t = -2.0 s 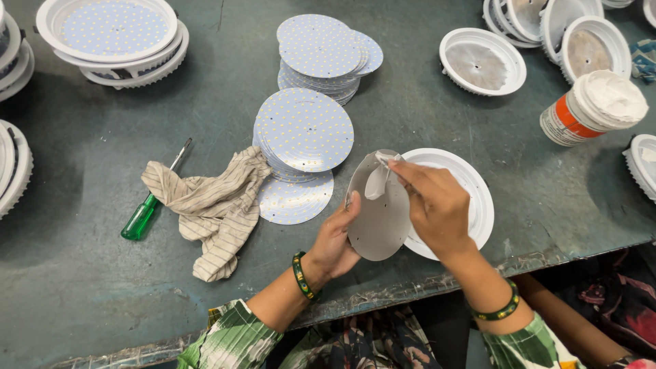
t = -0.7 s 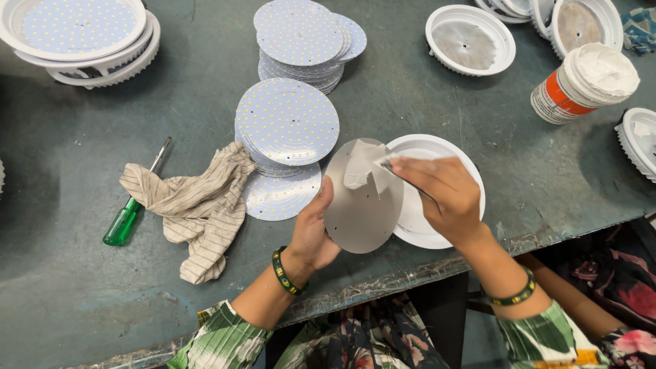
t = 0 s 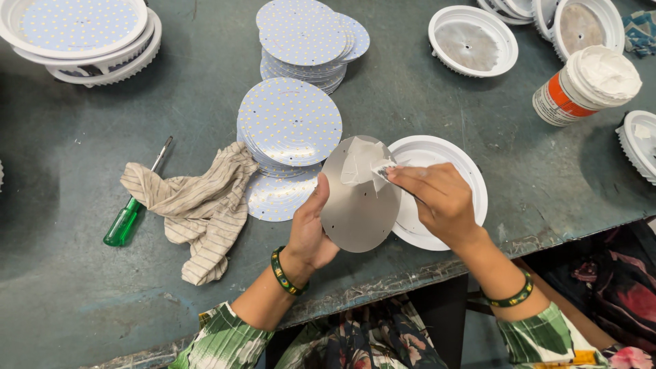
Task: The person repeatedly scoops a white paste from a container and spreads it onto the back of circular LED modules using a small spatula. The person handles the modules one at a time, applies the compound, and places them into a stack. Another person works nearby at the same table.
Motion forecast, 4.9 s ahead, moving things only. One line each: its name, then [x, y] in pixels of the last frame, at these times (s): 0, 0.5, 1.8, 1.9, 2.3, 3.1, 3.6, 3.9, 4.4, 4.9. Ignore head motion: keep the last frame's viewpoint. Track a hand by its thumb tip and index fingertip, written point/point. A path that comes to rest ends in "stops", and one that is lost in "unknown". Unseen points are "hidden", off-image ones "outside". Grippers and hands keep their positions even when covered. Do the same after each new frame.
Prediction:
small paste spatula: [385, 171] [396, 174] [357, 219] [356, 230] [377, 173] [387, 191] [354, 234] [345, 161] [355, 134] [325, 162]
round LED board with metal back: [360, 194] [361, 195] [336, 180] [335, 181] [341, 180] [338, 182] [337, 183] [345, 189] stops
left hand: [321, 176]/[355, 166] [322, 179]/[356, 168] [296, 182]/[325, 158] [296, 181]/[327, 158] [299, 180]/[334, 160] [295, 179]/[331, 159] [298, 180]/[328, 158] [311, 179]/[320, 142] [300, 176]/[316, 136] [300, 174]/[315, 136]
right hand: [412, 181]/[394, 175] [423, 185]/[406, 179] [382, 230]/[362, 218] [384, 238]/[363, 225] [400, 183]/[385, 175] [402, 198]/[389, 188] [385, 234]/[365, 223] [367, 181]/[351, 167] [375, 153]/[362, 140] [352, 175]/[337, 163]

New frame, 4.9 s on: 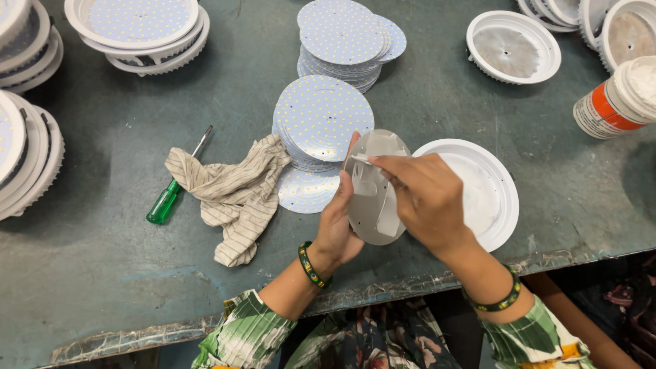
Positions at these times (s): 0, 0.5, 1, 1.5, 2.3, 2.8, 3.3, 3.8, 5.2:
small paste spatula: [366, 160] [376, 227] [379, 167] [407, 165] [384, 238] [383, 240] [395, 251] [536, 270] [546, 245]
round LED board with metal back: [377, 188] [373, 188] [381, 191] [384, 191] [369, 186] [372, 188] [372, 188] [437, 165] [266, 132]
white round lamp housing: [462, 196] [462, 196] [462, 196] [462, 196] [462, 196] [462, 196] [462, 196] [462, 196] [269, 118]
left hand: [340, 170]/[356, 135] [330, 166]/[350, 135] [340, 170]/[361, 138] [339, 172]/[361, 140] [323, 165]/[343, 134] [326, 167]/[343, 138] [323, 167]/[339, 138] [414, 139]/[434, 115] [243, 187]/[242, 180]
right hand: [391, 175]/[378, 162] [395, 239]/[382, 235] [407, 183]/[391, 172] [427, 185]/[414, 173] [411, 249]/[391, 238] [405, 250]/[390, 241] [418, 264]/[403, 253] [541, 279]/[546, 264] [546, 237]/[540, 230]

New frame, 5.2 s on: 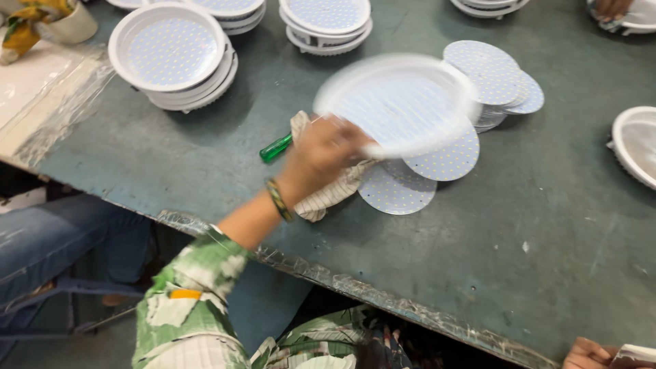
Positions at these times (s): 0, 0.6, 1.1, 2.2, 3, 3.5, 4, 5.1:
small paste spatula: [636, 357] [637, 357] [632, 348] [637, 351] outside outside outside outside
round LED board with metal back: [398, 113] outside outside hidden hidden hidden hidden hidden
white round lamp housing: [397, 107] outside outside hidden hidden hidden hidden hidden
white round lamp housing: [642, 146] [642, 146] [642, 146] [629, 195] [525, 255] [504, 255] [487, 256] [528, 247]
left hand: [358, 150]/[361, 144] [289, 19]/[298, 14] [342, 32]/[339, 21] [563, 222]/[586, 226] [453, 247]/[465, 238] unknown
right hand: [640, 348]/[634, 338] [639, 366]/[637, 363] [646, 366]/[649, 363] [651, 360]/outside outside outside outside outside

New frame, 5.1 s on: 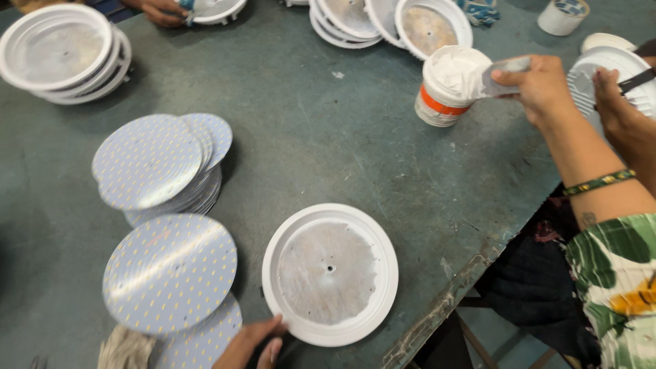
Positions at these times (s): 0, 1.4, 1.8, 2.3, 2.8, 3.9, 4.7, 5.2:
small paste spatula: [502, 77] [305, 315] [294, 297] [270, 317] [321, 292] [315, 295] [283, 306] [260, 342]
white round lamp housing: [330, 274] [314, 312] [312, 310] [313, 308] [313, 309] [313, 306] [320, 309] [319, 308]
left hand: [274, 336]/[272, 316] [255, 310]/[259, 284] [251, 308]/[255, 283] [251, 308]/[255, 283] [252, 308]/[257, 283] [254, 307]/[256, 282] [250, 311]/[257, 287] [249, 311]/[256, 288]
right hand: [498, 71]/[501, 65] [331, 322]/[303, 321] [318, 297]/[293, 295] [302, 317]/[275, 318] [341, 291]/[323, 296] [340, 296]/[318, 298] [298, 308]/[282, 306] [288, 344]/[265, 342]

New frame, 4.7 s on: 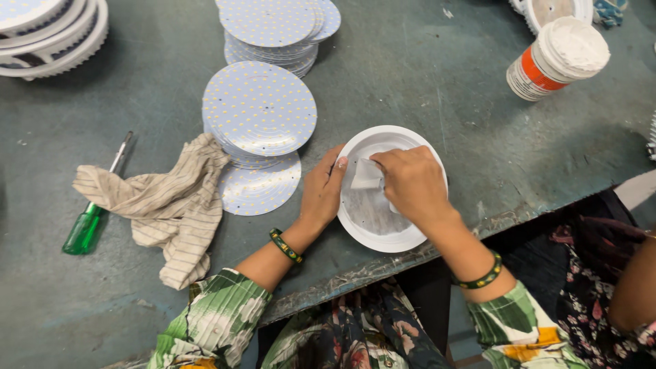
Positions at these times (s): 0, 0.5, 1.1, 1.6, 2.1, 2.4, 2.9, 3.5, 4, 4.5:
small paste spatula: [375, 162] [347, 181] [394, 189] [399, 223] [416, 192] [431, 195] [434, 187] [636, 128] [605, 37] [612, 33]
white round lamp housing: [391, 189] [391, 188] [387, 188] [390, 189] [390, 175] [389, 174] [396, 175] stops
round LED board with metal back: [260, 109] [260, 109] [260, 109] [260, 109] [260, 109] [260, 109] [260, 109] [280, 116] [293, 152] [290, 162]
left hand: [342, 158]/[348, 146] [341, 158]/[347, 147] [342, 158]/[347, 148] [341, 158]/[347, 148] [356, 180]/[340, 159] [355, 180]/[339, 160] [353, 166]/[339, 147] [270, 154]/[297, 112] [262, 135]/[273, 127] [256, 146]/[264, 144]
right hand: [386, 169]/[375, 160] [368, 192]/[352, 181] [406, 193]/[390, 186] [422, 229]/[404, 218] [426, 203]/[414, 190] [433, 200]/[427, 187] [435, 193]/[432, 180] [645, 131]/[640, 119] [619, 49]/[596, 40] [607, 38]/[604, 28]

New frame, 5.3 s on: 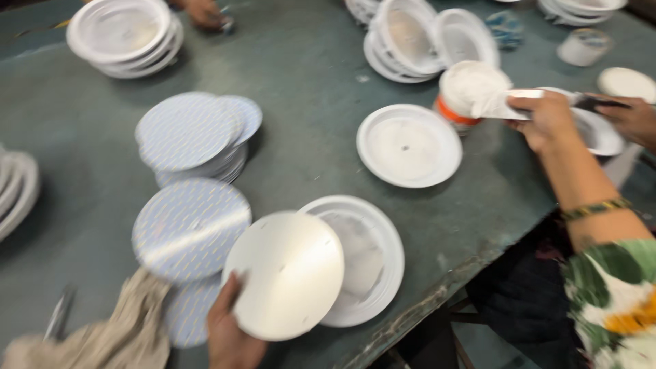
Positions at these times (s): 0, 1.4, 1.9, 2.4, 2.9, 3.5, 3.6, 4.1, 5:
small paste spatula: [509, 104] [252, 302] [234, 277] [231, 362] [240, 282] [260, 258] [258, 262] [265, 325] [267, 276]
round LED board with metal back: [283, 275] [252, 306] [254, 306] [240, 302] [251, 305] [254, 311] [251, 311] [218, 307] [233, 306]
left hand: [232, 278]/[257, 261] [211, 313]/[230, 262] [214, 313]/[235, 261] [182, 309]/[213, 258] [196, 308]/[225, 259] [188, 307]/[225, 258] [187, 307]/[225, 258] [158, 324]/[180, 264] [170, 319]/[194, 262]
right hand: [504, 94]/[503, 90] [281, 297]/[256, 289] [262, 284]/[237, 280] [265, 360]/[237, 368] [272, 282]/[245, 280] [295, 261]/[272, 263] [292, 260]/[272, 264] [295, 328]/[273, 323] [291, 278]/[266, 280]

